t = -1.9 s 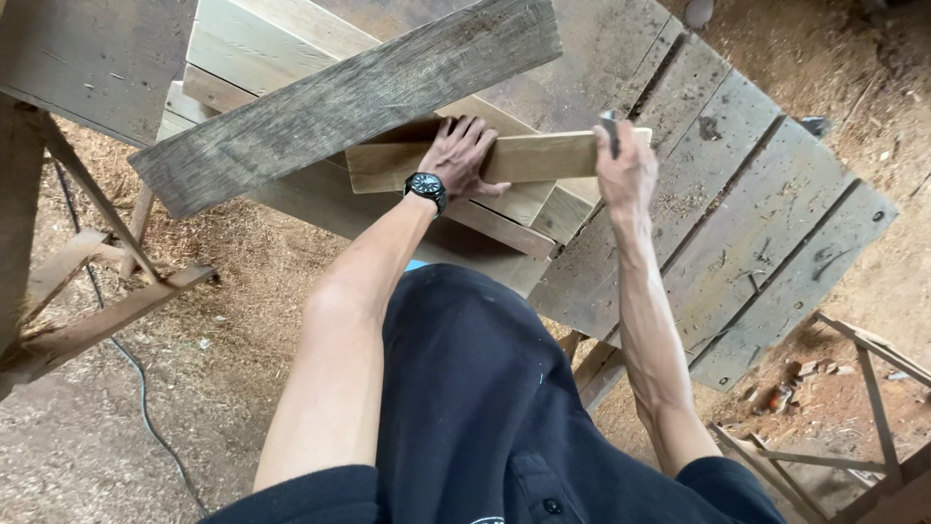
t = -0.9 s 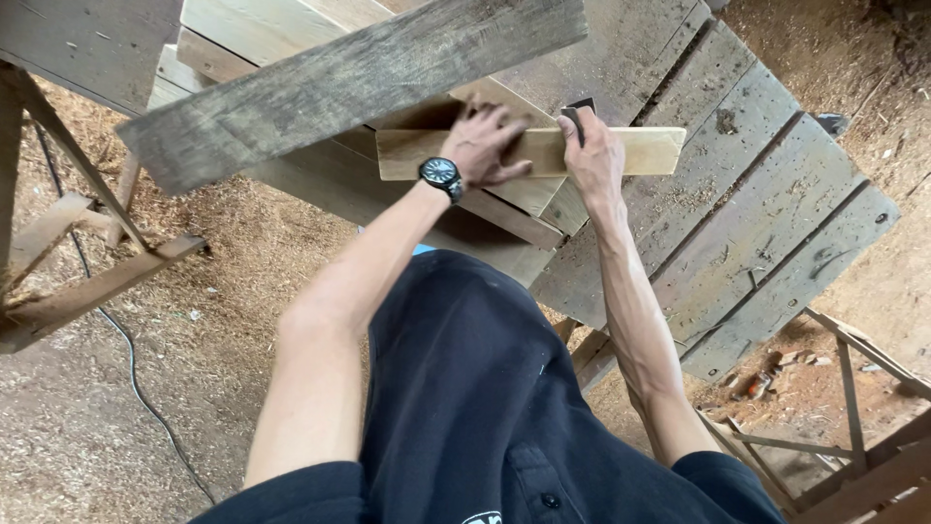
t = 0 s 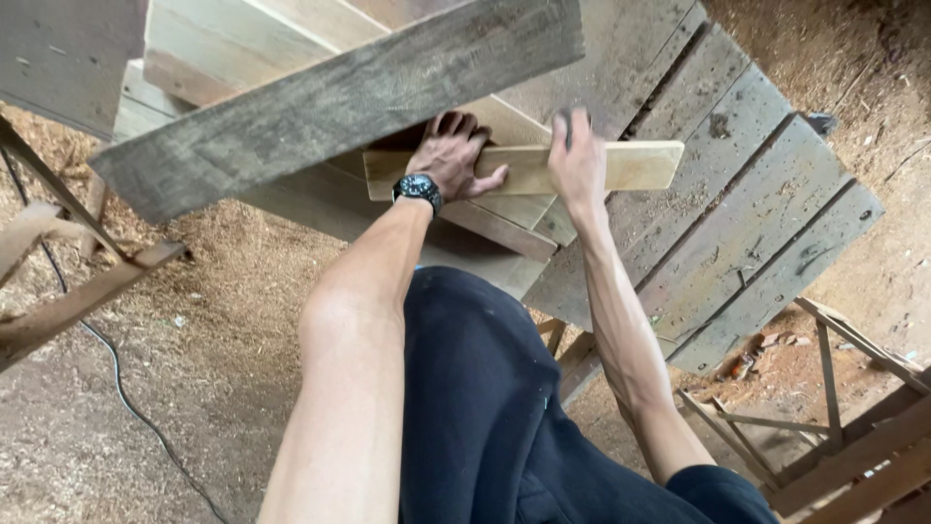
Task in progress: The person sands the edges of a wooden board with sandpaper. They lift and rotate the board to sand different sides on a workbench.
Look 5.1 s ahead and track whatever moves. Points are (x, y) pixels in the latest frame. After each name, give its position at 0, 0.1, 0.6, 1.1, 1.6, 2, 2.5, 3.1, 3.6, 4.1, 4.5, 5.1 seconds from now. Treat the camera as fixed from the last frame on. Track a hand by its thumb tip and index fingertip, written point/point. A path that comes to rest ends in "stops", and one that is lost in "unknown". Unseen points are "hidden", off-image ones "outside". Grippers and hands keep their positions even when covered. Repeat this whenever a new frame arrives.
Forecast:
folded grey sandpaper: (566, 132) (565, 141) (562, 124) (565, 147) (608, 163) (591, 165) (572, 149) (575, 138) (563, 123) (565, 135) (568, 109) (563, 125)
right hand: (565, 114)/(564, 117) (556, 126)/(561, 127) (561, 94)/(558, 102) (559, 128)/(559, 138) (641, 173)/(662, 161) (615, 174)/(614, 133) (575, 183)/(579, 167) (569, 136)/(575, 132) (564, 121)/(562, 132) (561, 129)/(562, 139) (568, 113)/(564, 124) (559, 124)/(559, 137)

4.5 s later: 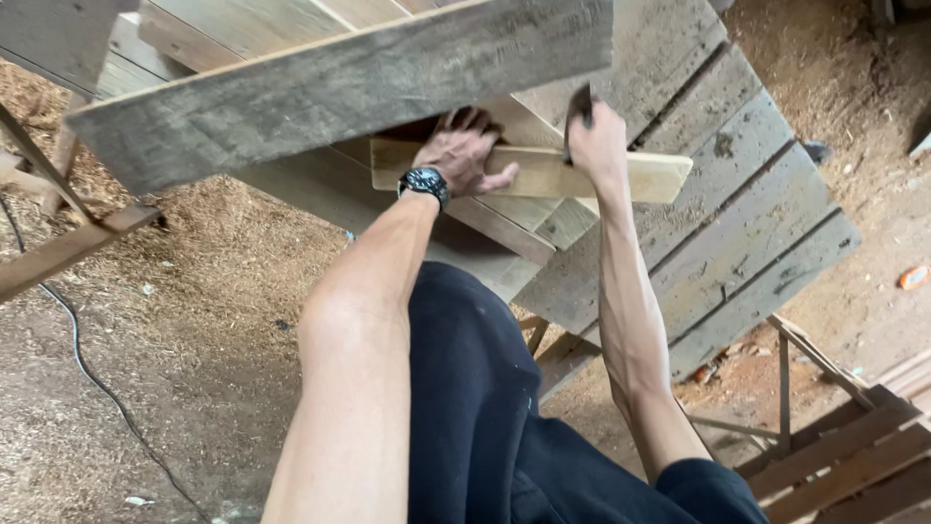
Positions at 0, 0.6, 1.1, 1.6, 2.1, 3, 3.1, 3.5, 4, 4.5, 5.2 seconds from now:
folded grey sandpaper: (579, 115) (572, 130) (570, 127) (566, 136) (568, 128) (569, 118) (571, 138) (568, 156) (574, 133) (571, 151) (565, 139)
right hand: (580, 119)/(573, 130) (569, 129)/(567, 142) (569, 116)/(571, 123) (563, 134)/(562, 144) (566, 118)/(566, 120) (571, 128)/(569, 131) (569, 130)/(566, 132) (564, 148)/(564, 147) (568, 129)/(570, 129) (565, 138)/(565, 136) (561, 135)/(559, 139)

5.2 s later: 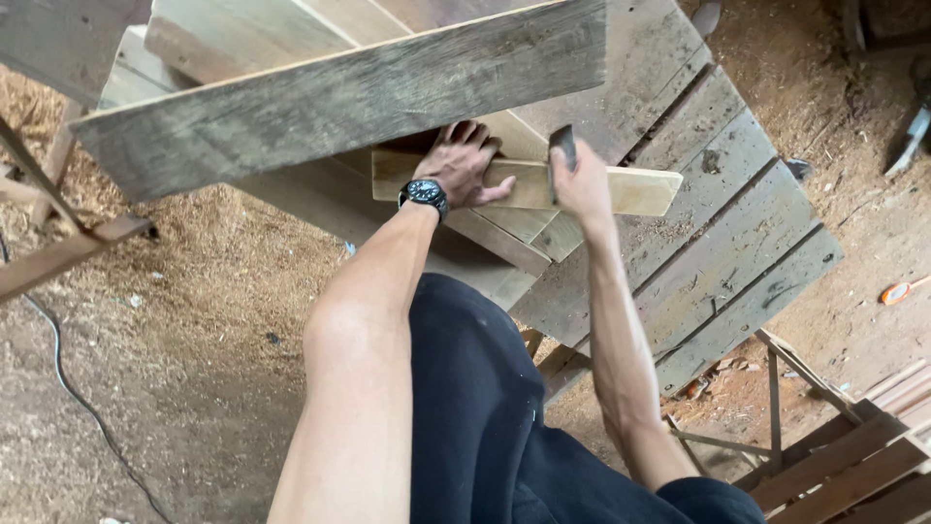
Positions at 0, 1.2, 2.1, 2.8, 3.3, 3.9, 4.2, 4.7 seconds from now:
folded grey sandpaper: (561, 153) (557, 143) (563, 131) (562, 135) (558, 168) (569, 134) (569, 128) (560, 144)
right hand: (558, 149)/(556, 153) (560, 137)/(559, 143) (562, 135)/(562, 140) (560, 136)/(561, 137) (555, 161)/(555, 156) (574, 126)/(573, 130) (566, 122)/(567, 126) (557, 140)/(558, 143)

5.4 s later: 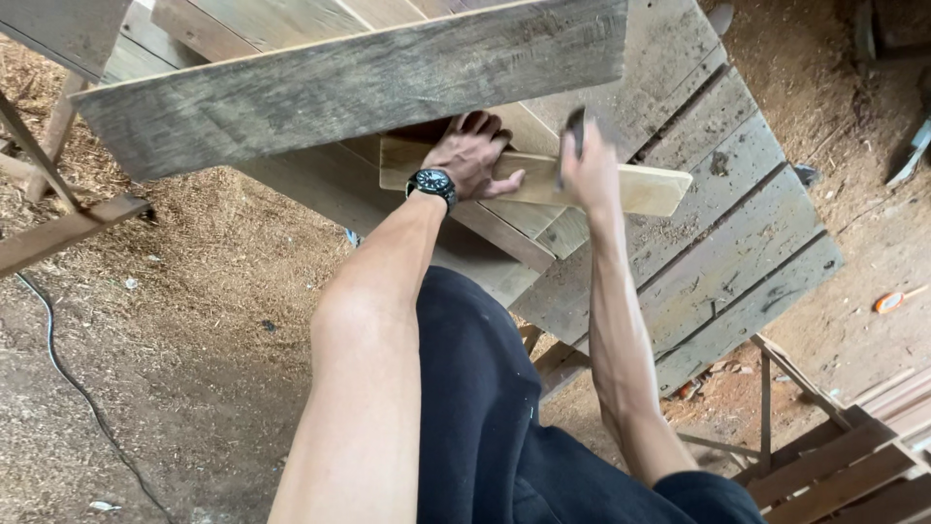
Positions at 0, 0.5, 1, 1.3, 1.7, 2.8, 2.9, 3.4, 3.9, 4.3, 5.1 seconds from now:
right hand: (566, 141)/(563, 141) (562, 130)/(564, 134) (568, 134)/(569, 133) (564, 137)/(565, 135) (566, 126)/(564, 129) (573, 140)/(570, 153) (574, 143)/(571, 154) (575, 142)/(572, 154) (576, 145)/(574, 160) (581, 132)/(578, 146) (568, 137)/(568, 145)

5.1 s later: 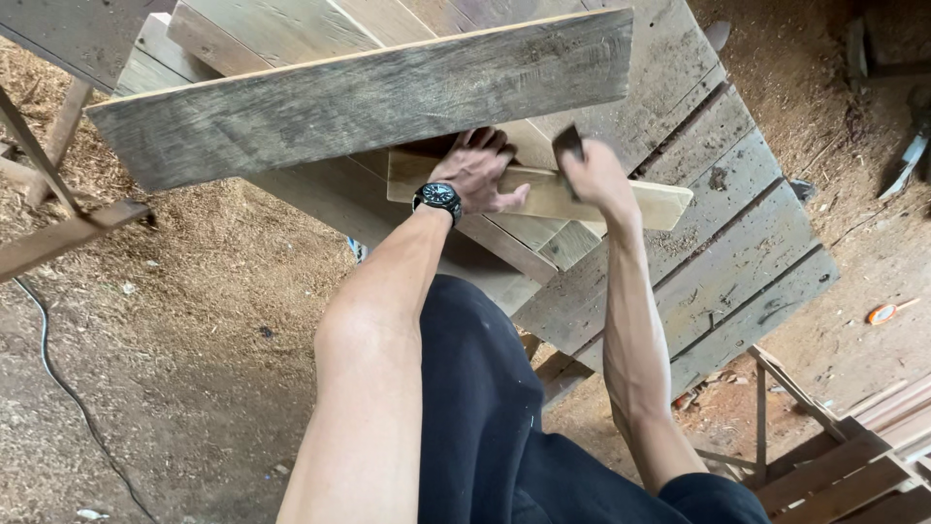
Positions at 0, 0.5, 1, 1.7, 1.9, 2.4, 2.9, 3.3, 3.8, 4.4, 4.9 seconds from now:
folded grey sandpaper: (567, 154) (574, 154) (567, 147) (554, 154) (555, 137) (554, 163) (560, 137) (564, 135) (554, 167) (548, 175) (569, 146)
left hand: (531, 193)/(511, 151) (532, 187)/(510, 148) (524, 193)/(505, 154) (529, 194)/(510, 146) (522, 188)/(496, 157) (529, 195)/(509, 154) (522, 188)/(496, 161) (521, 188)/(497, 157) (520, 186)/(500, 147) (523, 198)/(503, 153) (520, 188)/(491, 169)
right hand: (571, 151)/(570, 158) (574, 156)/(572, 167) (567, 137)/(569, 139) (556, 149)/(557, 160) (558, 143)/(555, 152) (553, 157)/(556, 170) (560, 142)/(560, 146) (561, 131)/(563, 135) (550, 157)/(551, 157) (544, 169)/(540, 177) (566, 146)/(564, 154)

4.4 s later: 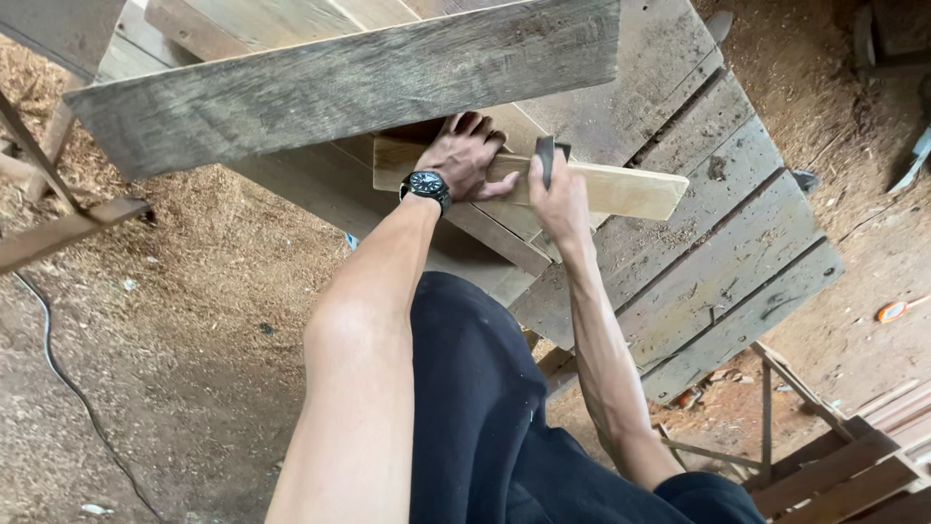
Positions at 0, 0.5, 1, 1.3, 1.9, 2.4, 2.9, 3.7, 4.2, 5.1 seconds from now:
folded grey sandpaper: (547, 159) (569, 128) (564, 151) (571, 142) (581, 130) (590, 147) (576, 145) (581, 144) (578, 138) (566, 132)
left hand: (522, 181)/(501, 135) (519, 172)/(490, 153) (529, 170)/(508, 126) (522, 169)/(502, 132) (519, 166)/(493, 140) (527, 171)/(507, 142) (531, 169)/(512, 121) (526, 175)/(508, 131) (527, 172)/(504, 129) (522, 170)/(496, 139)
right hand: (543, 151)/(539, 161) (566, 128)/(564, 137) (561, 146)/(560, 149) (567, 142)/(564, 144) (578, 124)/(574, 147) (585, 135)/(580, 149) (576, 142)/(578, 157) (577, 133)/(573, 147) (578, 134)/(584, 153) (567, 130)/(563, 141)

